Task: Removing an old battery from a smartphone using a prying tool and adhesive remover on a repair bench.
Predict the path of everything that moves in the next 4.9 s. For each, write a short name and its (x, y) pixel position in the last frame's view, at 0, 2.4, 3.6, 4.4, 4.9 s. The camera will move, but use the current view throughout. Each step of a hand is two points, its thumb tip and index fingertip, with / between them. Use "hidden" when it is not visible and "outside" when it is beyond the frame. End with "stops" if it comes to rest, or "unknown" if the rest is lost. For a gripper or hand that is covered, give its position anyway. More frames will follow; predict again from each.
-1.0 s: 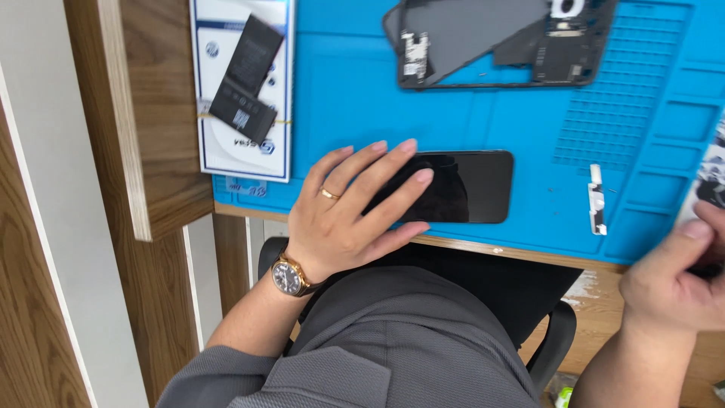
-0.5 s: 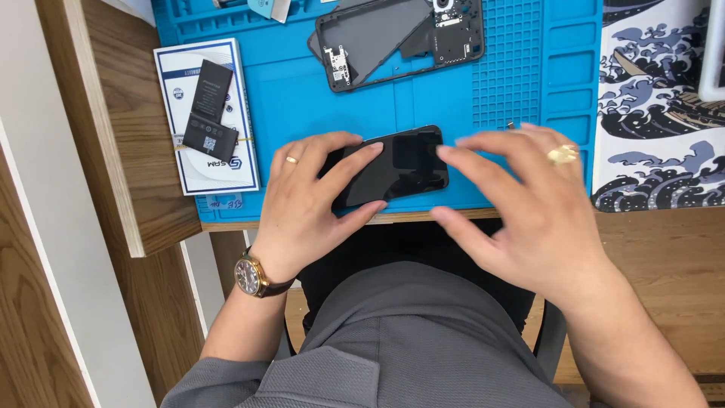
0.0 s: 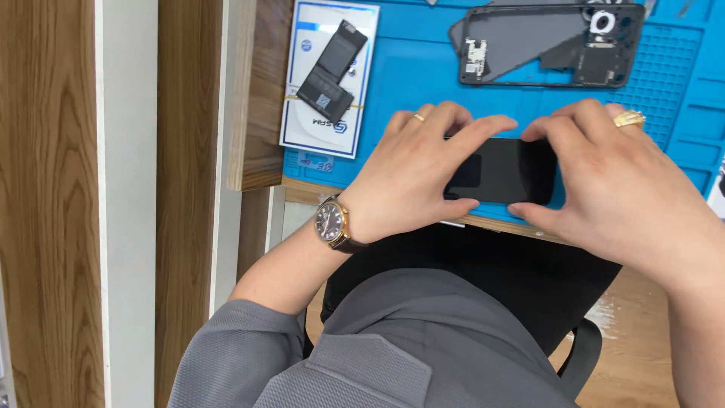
black smartphone: (498, 170) (445, 145) (448, 127) (439, 131) (447, 129)
light blue pry tool with metal blade: hidden (583, 188) (475, 181) (473, 188) (477, 195)
left hand: (475, 205)/(507, 125) (440, 197)/(427, 102) (440, 155)/(450, 106) (412, 120)/(448, 109) (447, 160)/(452, 104)
right hand: (522, 218)/(536, 139) (574, 187)/(573, 176) (482, 176)/(478, 171) (477, 186)/(475, 180) (471, 206)/(474, 195)

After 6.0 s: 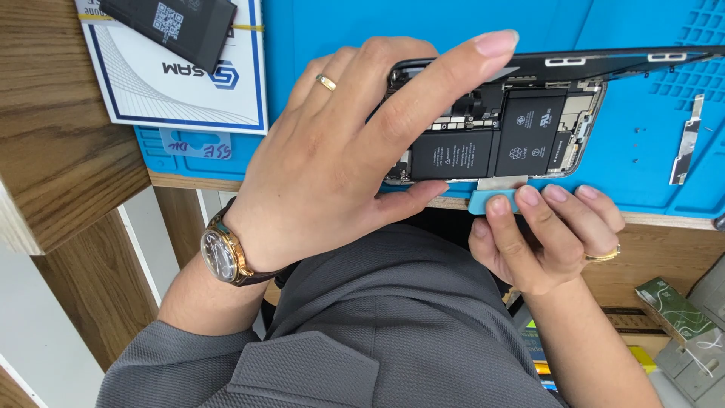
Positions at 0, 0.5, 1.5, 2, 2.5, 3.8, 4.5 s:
black smartphone: (493, 130) (509, 149) (546, 225) (515, 206) (504, 168) (482, 146) (488, 148)
light blue pry tool with metal blade: (497, 198) (500, 202) (508, 210) stops
yellow squeeze bottle with black nozzle: hidden hidden hidden hidden hidden (582, 238) (631, 254)
left hand: (444, 164)/(484, 55) (455, 190)/(495, 63) (468, 247)/(550, 141) (448, 241)/(503, 125) (449, 201)/(489, 106) (436, 183)/(467, 93) (439, 192)/(473, 88)
right hand: (481, 230)/(493, 201) (487, 234)/(503, 210) outside unknown

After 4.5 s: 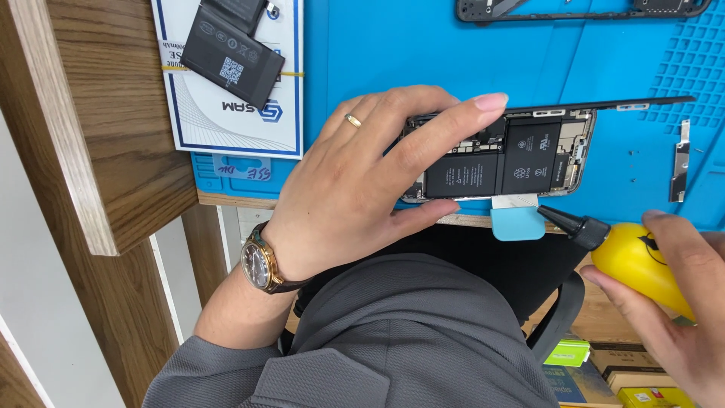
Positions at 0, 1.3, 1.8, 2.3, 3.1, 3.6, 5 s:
black smartphone: (494, 156) (518, 160) (495, 173) (471, 151) (538, 127) (543, 123) (537, 123)
light blue pry tool with metal blade: (518, 220) (518, 220) (518, 220) (518, 220) (532, 193) (531, 190) (566, 186)
yellow squeeze bottle with black nozzle: (637, 260) (708, 280) hidden hidden hidden hidden hidden
left hand: (454, 199)/(479, 107) (465, 203)/(501, 109) (453, 210)/(481, 109) (437, 191)/(458, 91) (483, 172)/(512, 67) (488, 172)/(519, 67) (483, 181)/(500, 51)
right hand: (605, 291)/(635, 217) (651, 318)/(687, 231) unknown

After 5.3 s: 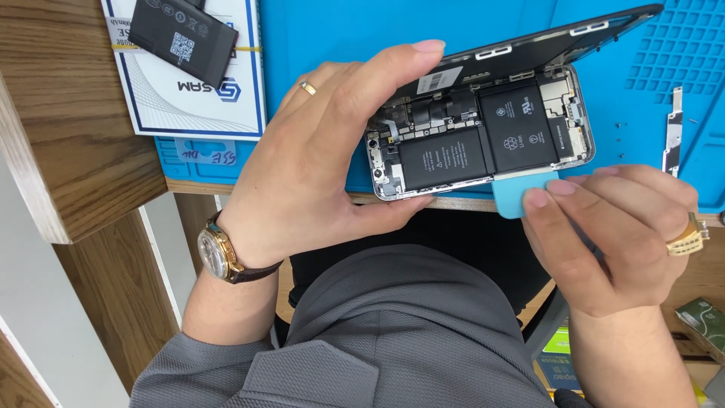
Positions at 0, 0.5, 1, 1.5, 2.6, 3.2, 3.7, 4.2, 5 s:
light blue pry tool with metal blade: (524, 192) (520, 184) (526, 184) (535, 175) (531, 175) (530, 177) (533, 176) (530, 175) (518, 188)
left hand: (431, 193)/(424, 61) (432, 183)/(421, 62) (432, 180)/(422, 63) (431, 180)/(417, 63) (435, 185)/(419, 65) (432, 185)/(419, 69) (437, 187)/(420, 65) (437, 187)/(424, 64) (430, 186)/(422, 77)
right hand: (544, 188)/(529, 199) (530, 180)/(519, 190) (531, 189)/(528, 195) (541, 174)/(537, 180) (532, 179)/(523, 185) (530, 180)/(524, 187) (526, 176)/(528, 188) (536, 186)/(524, 187) (531, 178)/(523, 185)

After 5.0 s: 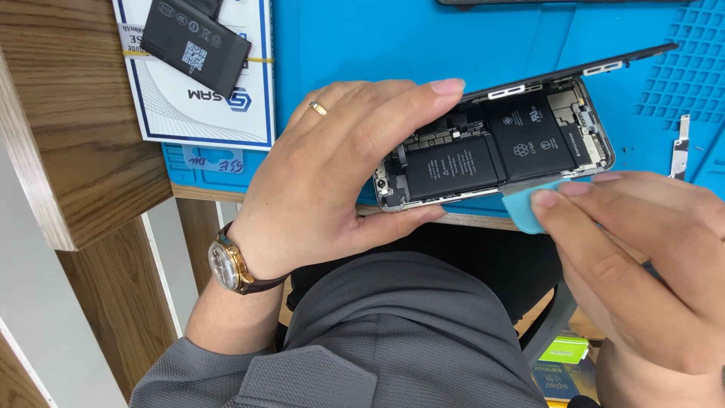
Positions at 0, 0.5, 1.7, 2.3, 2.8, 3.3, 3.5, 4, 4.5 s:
black smartphone: (489, 143) (493, 139) (494, 150) (503, 152) (503, 151) (503, 153) (500, 154) (490, 157) (495, 154)
light blue pry tool with metal blade: (532, 206) (528, 199) (531, 197) (533, 194) (532, 193) (532, 194) (532, 195) (535, 210) (555, 199)
left hand: (445, 202)/(446, 94) (451, 204)/(449, 86) (450, 202)/(436, 91) (447, 198)/(415, 98) stops
right hand: (548, 198)/(541, 205) (521, 207)/(526, 209) (545, 194)/(529, 204) (544, 192)/(528, 202) (539, 190)/(527, 203) (538, 195)/(524, 204) (536, 198)/(524, 204) (562, 214)/(540, 214) (561, 195)/(551, 210)

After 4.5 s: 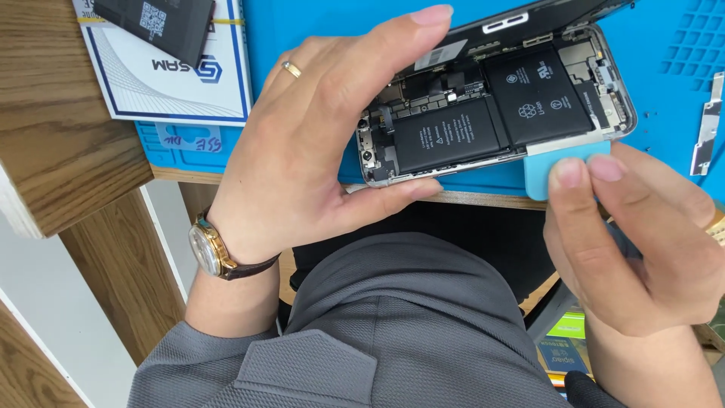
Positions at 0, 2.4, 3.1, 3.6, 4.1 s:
black smartphone: (493, 107) (486, 93) (477, 105) (503, 103) (497, 107)
light blue pry tool with metal blade: (565, 162) (646, 93) stops
yellow squeeze bottle with black nozzle: hidden hidden hidden (646, 222) (624, 222)
left hand: (446, 179)/(425, 39) (433, 152)/(467, 15) (434, 159)/(450, 28) (454, 157)/(448, 23) (455, 159)/(438, 44)

